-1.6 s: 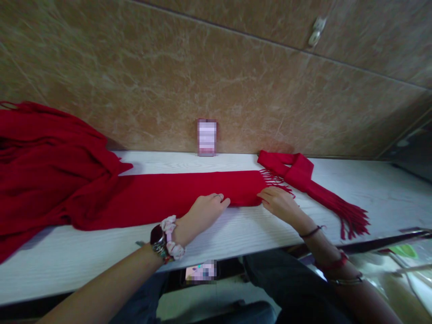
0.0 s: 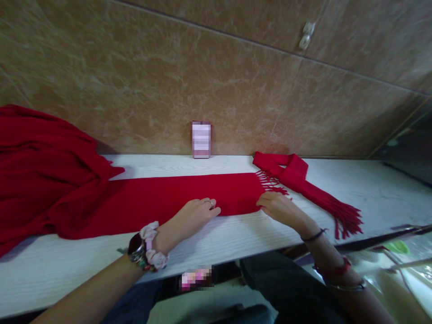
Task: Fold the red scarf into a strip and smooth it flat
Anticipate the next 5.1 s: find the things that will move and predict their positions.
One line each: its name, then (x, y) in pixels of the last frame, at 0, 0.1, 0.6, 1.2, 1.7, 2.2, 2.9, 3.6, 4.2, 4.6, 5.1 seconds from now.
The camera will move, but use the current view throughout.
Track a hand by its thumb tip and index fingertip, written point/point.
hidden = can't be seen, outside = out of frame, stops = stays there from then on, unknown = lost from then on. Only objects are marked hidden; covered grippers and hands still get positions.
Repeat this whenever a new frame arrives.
red fringed scarf: (178, 195) (178, 196) (179, 195) (177, 196) (168, 197) (193, 202) (196, 203) (196, 203) (196, 203) (195, 204) (193, 198)
left hand: (209, 213)/(215, 213) (210, 213)/(216, 214) (213, 216)/(223, 215) (215, 213)/(218, 198) (205, 197)/(205, 183) (197, 194)/(192, 183) unknown
right hand: (264, 207)/(259, 210) (264, 206)/(260, 210) (271, 206)/(264, 209) (244, 206)/(237, 195) (244, 197)/(239, 187) (202, 192)/(200, 180) (231, 180)/(232, 170) (236, 181)/(236, 173) (233, 187)/(231, 178) (228, 187)/(227, 176) (226, 206)/(225, 191)

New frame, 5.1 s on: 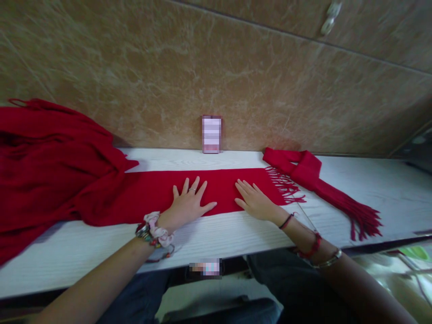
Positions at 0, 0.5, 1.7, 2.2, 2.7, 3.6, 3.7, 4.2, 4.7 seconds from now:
red fringed scarf: (204, 192) (190, 189) stops
left hand: (214, 203)/(205, 183) (218, 212)/(225, 209) (220, 206)/(223, 207) (223, 208)/(224, 210) (223, 209)/(228, 210) (222, 212)/(232, 211) (224, 213)/(233, 211) (232, 208)/(236, 207) (239, 210)/(242, 210)
right hand: (236, 201)/(235, 185) (252, 210)/(245, 203) (263, 198)/(261, 206) (273, 199)/(268, 204) (280, 200)/(272, 205) (281, 206)/(273, 206) (277, 206)/(271, 207) (271, 202)/(266, 205) (276, 201)/(271, 207)

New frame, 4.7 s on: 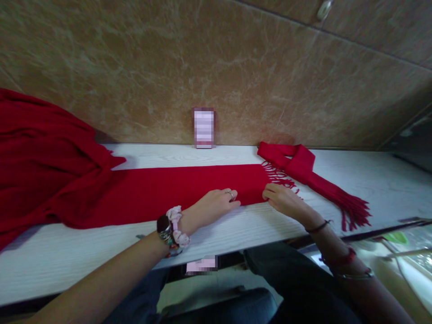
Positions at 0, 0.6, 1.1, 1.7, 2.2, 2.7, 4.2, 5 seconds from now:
red fringed scarf: (182, 189) (182, 189) (182, 188) (183, 185) (183, 181) (194, 196) (193, 193) (205, 188)
left hand: (233, 205)/(236, 205) (234, 211)/(241, 206) (236, 206)/(240, 202) (233, 200)/(244, 194) (234, 202)/(238, 184) (224, 180)/(224, 163) (198, 182)/(200, 171) (207, 195)/(203, 176)
right hand: (270, 195)/(265, 202) (273, 199)/(258, 199) (274, 202)/(256, 188) (260, 187)/(254, 179) (243, 186)/(238, 177) unknown

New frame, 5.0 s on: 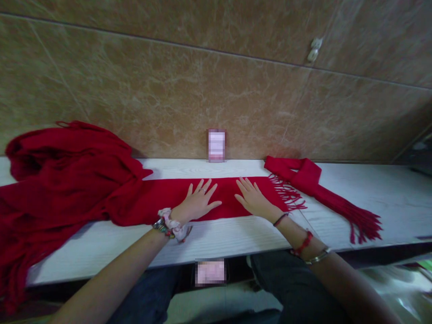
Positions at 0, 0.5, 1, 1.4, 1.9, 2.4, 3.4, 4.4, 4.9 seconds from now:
red fringed scarf: (217, 196) (210, 199) (207, 201) (208, 199) (210, 204) (212, 201) (215, 198) (207, 204) (207, 205)
left hand: (220, 202)/(216, 186) (207, 196)/(203, 184) (204, 189)/(199, 180) (203, 189)/(198, 180) (214, 190)/(210, 181) unknown
right hand: (236, 198)/(236, 184) (261, 192)/(260, 186) (214, 191)/(213, 181) (254, 183)/(256, 175) (240, 190)/(239, 181) (236, 193)/(235, 181) (242, 204)/(242, 191) (235, 187)/(233, 176) (257, 182)/(258, 175)

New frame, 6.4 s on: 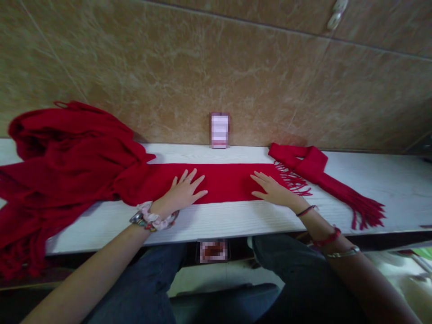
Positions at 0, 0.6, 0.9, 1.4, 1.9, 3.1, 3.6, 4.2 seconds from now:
left hand: (206, 192)/(205, 178) (199, 197)/(214, 195) (204, 198)/(216, 193) (194, 194)/(208, 189) (145, 190)/(170, 185) (161, 200)/(179, 201) (180, 198)/(196, 199) (178, 197)/(195, 197)
right hand: (252, 194)/(249, 178) (263, 193)/(247, 191) (269, 191)/(258, 189) (282, 190)/(267, 186) (292, 185)/(284, 187) (267, 195)/(261, 197) (233, 199)/(223, 198) (239, 197)/(235, 196)

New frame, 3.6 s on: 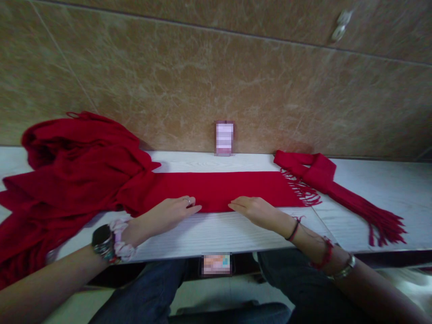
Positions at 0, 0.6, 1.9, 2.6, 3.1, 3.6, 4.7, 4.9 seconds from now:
left hand: (184, 208)/(201, 209) (183, 207)/(199, 207) (210, 208)/(216, 193) (208, 215)/(215, 198) (201, 210)/(215, 195) (201, 215)/(209, 196) (191, 207)/(205, 195) (196, 208)/(206, 196)
right hand: (239, 210)/(229, 208) (246, 207)/(241, 206) (260, 204)/(252, 205) (262, 205)/(252, 202) (268, 204)/(258, 196) (265, 210)/(256, 199) (280, 200)/(269, 197) (275, 199)/(264, 195)

